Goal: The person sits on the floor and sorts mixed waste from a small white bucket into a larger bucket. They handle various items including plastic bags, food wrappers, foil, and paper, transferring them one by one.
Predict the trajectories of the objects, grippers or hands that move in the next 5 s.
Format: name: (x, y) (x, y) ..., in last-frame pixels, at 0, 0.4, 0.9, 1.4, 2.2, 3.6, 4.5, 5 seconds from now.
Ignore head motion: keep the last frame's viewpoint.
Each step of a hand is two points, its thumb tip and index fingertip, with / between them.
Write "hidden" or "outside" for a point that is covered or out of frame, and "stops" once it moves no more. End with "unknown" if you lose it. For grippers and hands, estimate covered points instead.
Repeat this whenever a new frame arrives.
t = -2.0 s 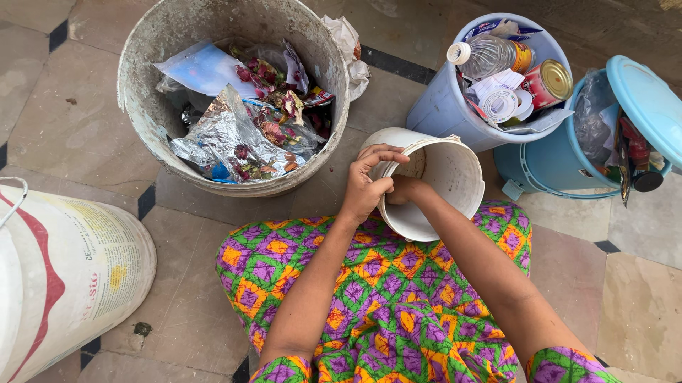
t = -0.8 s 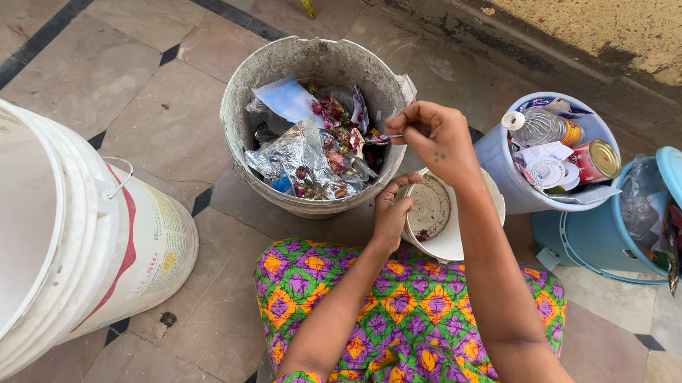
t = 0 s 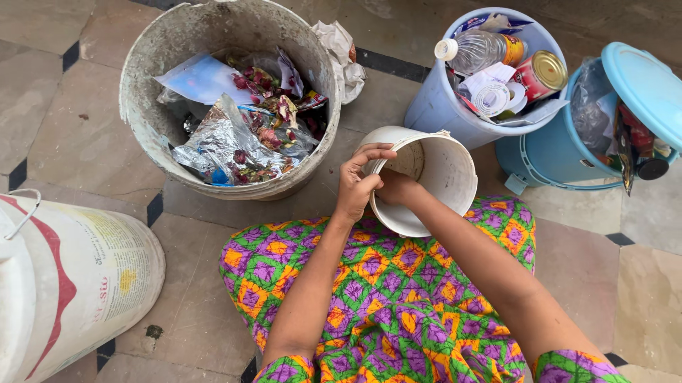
small white bucket: (420, 179) (424, 179) (421, 178) (417, 178) (384, 163) (417, 176) (416, 179) (407, 176)
left hand: (376, 181)/(393, 157) (389, 186)/(407, 159) (387, 185)/(405, 160) (388, 183)/(401, 155) (360, 164)/(355, 131) (376, 187)/(392, 155) (385, 192)/(402, 159) (372, 182)/(383, 147)
right hand: (372, 187)/(367, 177) (395, 190)/(391, 184) (384, 193)/(377, 183) (381, 189)/(373, 170) (381, 127)/(382, 121) (375, 190)/(372, 184) (374, 191)/(361, 176) (377, 168)/(370, 158)

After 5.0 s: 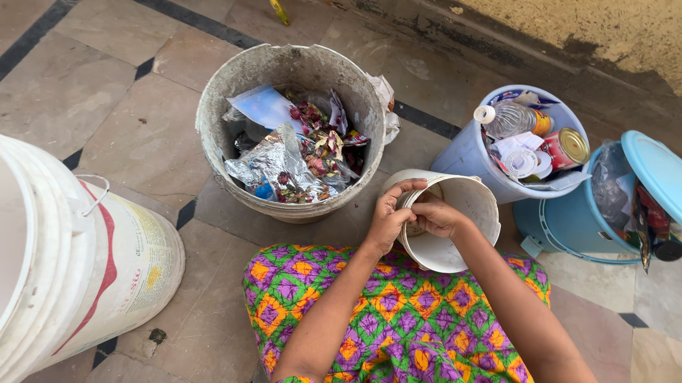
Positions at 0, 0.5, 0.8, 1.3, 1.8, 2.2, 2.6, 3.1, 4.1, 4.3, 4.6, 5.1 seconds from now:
small white bucket: (443, 217) (428, 198) (419, 203) (431, 202) (524, 147) (340, 62) (303, 56) (309, 48) (436, 54) (421, 84) (408, 88) (422, 88)
left hand: (409, 218)/(424, 188) (394, 200)/(392, 170) (391, 202)/(383, 172) (379, 198)/(374, 179) (411, 228)/(389, 193) (288, 166)/(231, 142) (264, 136)/(237, 109) (269, 134)/(245, 97) (435, 224)/(436, 188) (429, 216)/(425, 182) (419, 211)/(410, 177) (410, 208)/(396, 173)
right hand: (409, 208)/(403, 197) (358, 133)/(348, 123) (396, 154)/(387, 146) (425, 246)/(430, 239) (532, 235)/(556, 225) (397, 119)/(391, 111) (374, 120)/(339, 117) (383, 117)/(345, 112) (416, 95)/(422, 88) (401, 128)/(405, 118) (388, 130)/(390, 127) (409, 128)/(406, 117)

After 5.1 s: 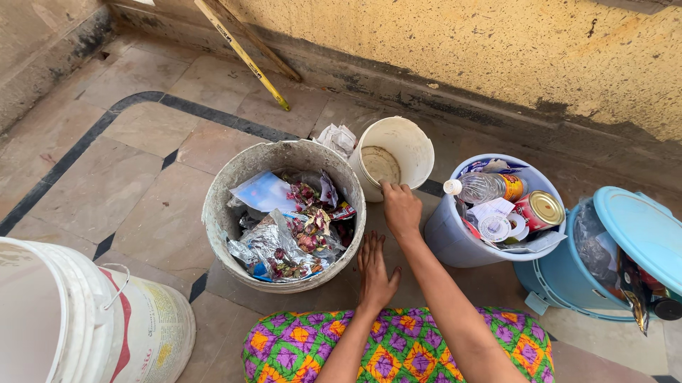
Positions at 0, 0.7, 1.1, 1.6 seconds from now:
lavender bin filled with bottle, can and paper: (497, 211) (497, 211) (493, 210) (449, 224)
right hand: (387, 192)/(384, 182) (392, 205)/(397, 175) (455, 232)/(470, 224) (407, 258)/(414, 246)

